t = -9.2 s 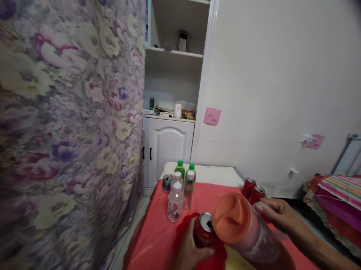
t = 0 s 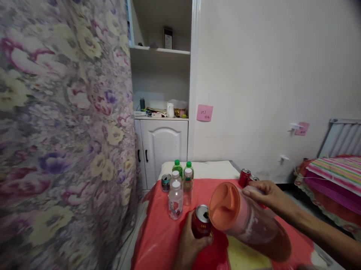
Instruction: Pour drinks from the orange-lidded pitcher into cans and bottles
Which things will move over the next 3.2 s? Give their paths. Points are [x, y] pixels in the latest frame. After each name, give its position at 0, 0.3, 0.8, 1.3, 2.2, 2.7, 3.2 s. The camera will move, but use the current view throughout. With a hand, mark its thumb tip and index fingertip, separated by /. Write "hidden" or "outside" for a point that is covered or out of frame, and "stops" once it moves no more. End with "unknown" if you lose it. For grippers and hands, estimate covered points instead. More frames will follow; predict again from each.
orange-lidded pitcher: [246, 221] [246, 221] [246, 221] [246, 221] [245, 225] [252, 209] [243, 208]
left hand: [214, 240]/[203, 211] [214, 240]/[202, 210] [214, 239]/[203, 211] [213, 239]/[203, 211] [211, 236]/[201, 210] [209, 227]/[197, 206] [209, 226]/[196, 208]
right hand: [242, 190]/[257, 201] [242, 189]/[257, 200] [241, 189]/[255, 202] [241, 189]/[257, 202] [252, 193]/[269, 205] [276, 193]/[285, 212] [269, 198]/[273, 214]

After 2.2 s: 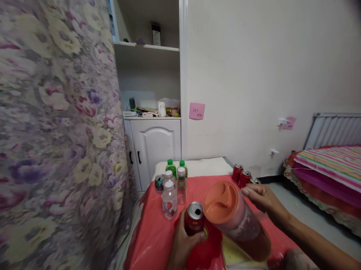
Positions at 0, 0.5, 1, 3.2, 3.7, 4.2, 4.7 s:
orange-lidded pitcher: [236, 220] [243, 204] [235, 203] [237, 207] stops
red drink can: [195, 219] [193, 217] [193, 217] [193, 225] [194, 225] [187, 224] [189, 226]
left hand: [204, 233]/[194, 209] [202, 225]/[190, 205] [202, 224]/[190, 207] [206, 237]/[191, 214] [205, 234]/[190, 213] [198, 231]/[184, 215] [199, 235]/[186, 218]
right hand: [241, 188]/[258, 198] [265, 186]/[272, 203] [258, 191]/[262, 206] [270, 235]/[264, 233] [263, 239]/[261, 241] [263, 243]/[261, 246] [263, 247]/[259, 256]

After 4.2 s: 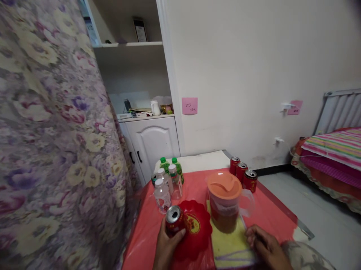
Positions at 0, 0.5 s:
right hand: [250, 238]/[248, 240] [247, 243]/[245, 250]

